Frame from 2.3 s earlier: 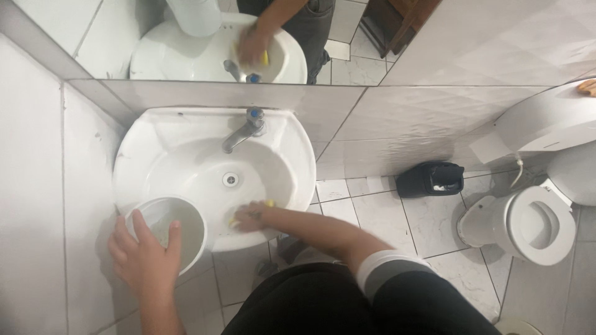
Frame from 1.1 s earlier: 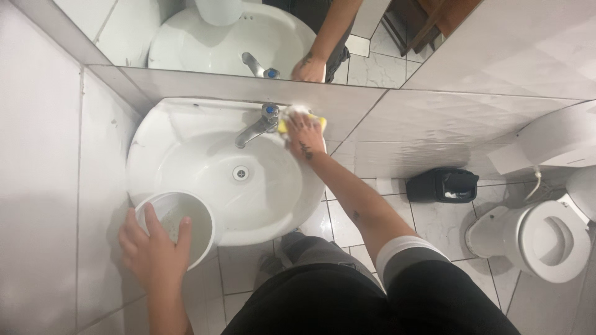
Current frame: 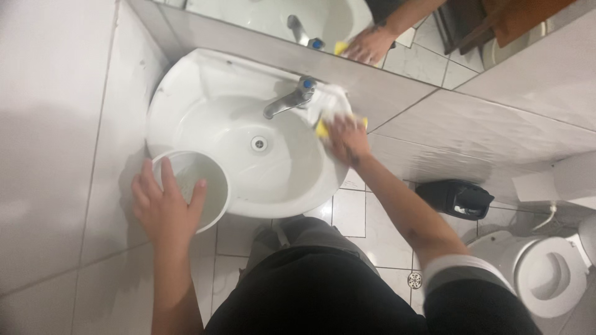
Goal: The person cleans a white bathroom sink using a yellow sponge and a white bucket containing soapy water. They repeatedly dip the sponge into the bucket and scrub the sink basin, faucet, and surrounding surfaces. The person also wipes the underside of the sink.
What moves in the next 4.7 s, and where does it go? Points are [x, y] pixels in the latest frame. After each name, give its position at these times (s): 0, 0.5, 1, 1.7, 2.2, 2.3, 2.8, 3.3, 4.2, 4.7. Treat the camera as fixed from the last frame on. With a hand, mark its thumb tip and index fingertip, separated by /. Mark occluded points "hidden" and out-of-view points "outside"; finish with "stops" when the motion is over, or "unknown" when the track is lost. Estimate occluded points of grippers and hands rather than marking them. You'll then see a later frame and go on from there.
yellow sponge: [339, 127] [340, 135] [298, 177] [310, 165] [316, 170] [318, 155] [303, 180] [272, 186] [233, 158] [243, 164]
right hand: [322, 142]/[325, 120] [327, 153]/[322, 131] [289, 190]/[283, 182] [307, 177]/[303, 168] [309, 181]/[312, 169] [315, 162]/[315, 153] [300, 190]/[292, 179] [275, 194]/[264, 183] [230, 173]/[226, 167] [229, 169]/[224, 166]

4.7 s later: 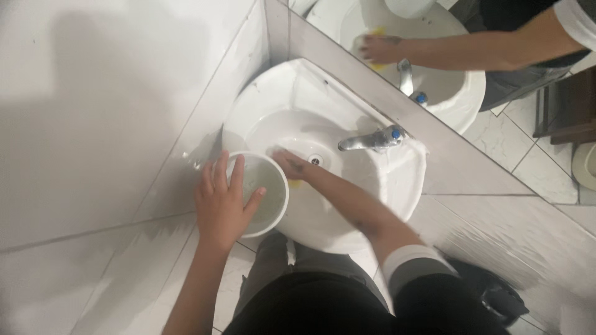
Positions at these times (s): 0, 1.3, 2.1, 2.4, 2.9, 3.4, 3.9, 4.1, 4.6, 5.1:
yellow sponge: [290, 171] [287, 120] [296, 123] [302, 124] [315, 119] [352, 196] [319, 135] [306, 134] [310, 184] [310, 178]
right hand: [275, 171]/[272, 166] [286, 121]/[297, 117] [290, 129]/[297, 120] [312, 140]/[299, 128] [317, 135]/[311, 128] [355, 204]/[347, 192] [329, 155]/[316, 136] [315, 150]/[308, 143] [305, 199]/[300, 184] [305, 192]/[299, 177]

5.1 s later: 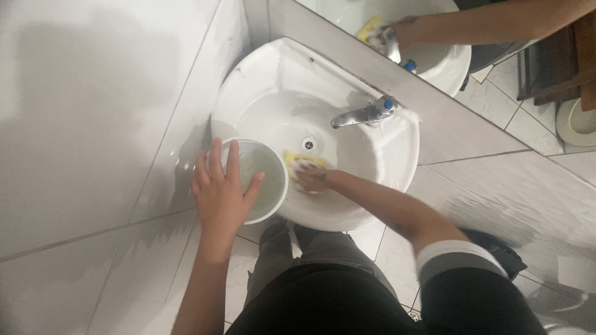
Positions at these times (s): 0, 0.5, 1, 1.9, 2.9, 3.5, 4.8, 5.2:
yellow sponge: [304, 167] [303, 173] [302, 179] [255, 142] [317, 192] [323, 199] [267, 74] [268, 64]
right hand: [300, 181]/[292, 167] [298, 187]/[291, 173] [291, 198]/[281, 180] [260, 171]/[252, 158] [321, 199]/[323, 195] [326, 204]/[314, 196] [259, 101]/[258, 80] [262, 92]/[259, 64]

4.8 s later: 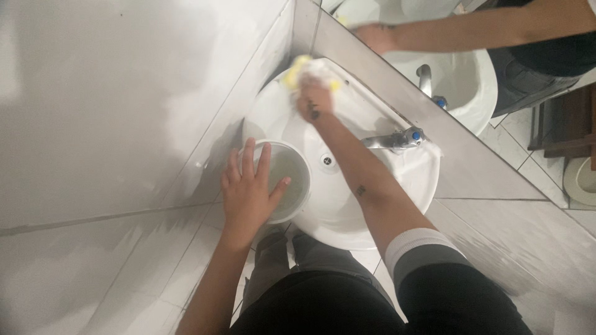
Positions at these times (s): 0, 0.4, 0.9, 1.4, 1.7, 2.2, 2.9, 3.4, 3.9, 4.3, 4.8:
yellow sponge: [310, 76] [314, 68] [361, 104] [347, 99] [373, 116] [345, 85] [288, 96] [266, 111] [259, 114] [298, 206] [317, 212]
small white bucket: [269, 181] [270, 180] [273, 179] [278, 184] [280, 182] [278, 184] [276, 186] [271, 181] [259, 175] [253, 153] [254, 145]
left hand: [287, 181]/[265, 147] [288, 179]/[264, 146] [290, 178]/[268, 145] [295, 183]/[275, 148] [296, 181]/[276, 146] [295, 183]/[273, 148] [294, 185]/[273, 151] [269, 172]/[250, 145] [228, 165]/[219, 153] [212, 145]/[210, 128] [214, 136]/[211, 120]
right hand: [295, 100]/[299, 80] [301, 92]/[306, 65] [348, 117]/[350, 100] [339, 103]/[339, 91] [359, 116]/[362, 105] [343, 93]/[339, 84] [291, 122]/[286, 104] [270, 132]/[262, 113] [256, 135]/[255, 118] [297, 211]/[288, 206] [265, 170]/[262, 157]

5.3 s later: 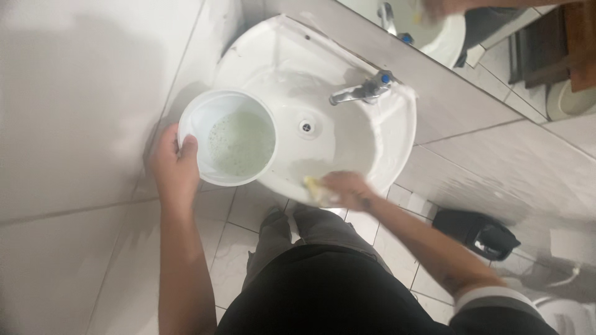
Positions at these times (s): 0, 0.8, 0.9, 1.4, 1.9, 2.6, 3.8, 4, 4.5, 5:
yellow sponge: [319, 190] [333, 172] [309, 165] [324, 178] [351, 135] [327, 96] [330, 118] [381, 101] [388, 81] [343, 83]
small white bucket: [228, 138] [225, 141] [218, 146] [225, 147] [224, 151] [221, 146] [223, 149] [224, 153] stops
left hand: [189, 139]/[184, 125] [191, 146]/[180, 125] [191, 153]/[170, 119] [203, 145]/[183, 133] [210, 146]/[182, 133] [212, 137]/[180, 132] [222, 139]/[186, 108] [222, 141]/[186, 111] [221, 142]/[183, 113] [219, 144]/[182, 115]
right hand: [320, 200]/[320, 185] [331, 179]/[327, 166] [307, 175]/[304, 161] [313, 197]/[318, 182] [349, 149]/[354, 123] [332, 120]/[324, 95] [334, 140]/[322, 118] [367, 118]/[375, 95] [377, 91]/[387, 69] [348, 91]/[347, 76]

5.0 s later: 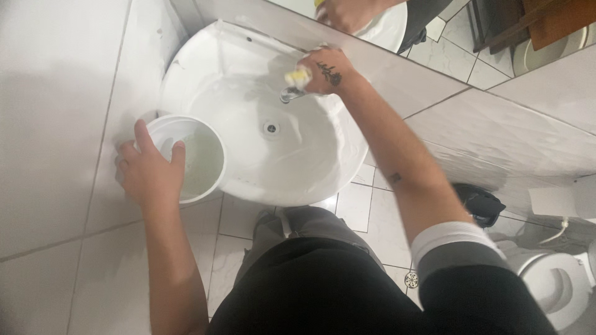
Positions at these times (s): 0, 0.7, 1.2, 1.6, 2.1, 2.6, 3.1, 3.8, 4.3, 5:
yellow sponge: [301, 75] [350, 66] [321, 58] [304, 66] [285, 82] [292, 89] [290, 107] [293, 176] [293, 169] [242, 187]
small white bucket: [183, 159] [183, 160] [183, 164] [182, 168] [182, 166] [178, 168] [176, 171] [172, 182] [166, 178] [169, 163]
left hand: [179, 148]/[138, 123] [180, 149]/[138, 124] [181, 153]/[140, 130] [180, 156]/[137, 133] [180, 154]/[139, 130] [171, 155]/[139, 133] [152, 156]/[139, 145] [199, 176]/[157, 137] [211, 192]/[169, 137] [144, 190]/[131, 152]
right hand: [307, 83]/[304, 68] [343, 73]/[351, 71] [317, 72]/[324, 55] [306, 82]/[317, 72] [294, 96]/[306, 85] [295, 104]/[305, 95] [299, 114]/[290, 100] [290, 195]/[287, 180] [279, 187]/[283, 164] [235, 201]/[230, 189]

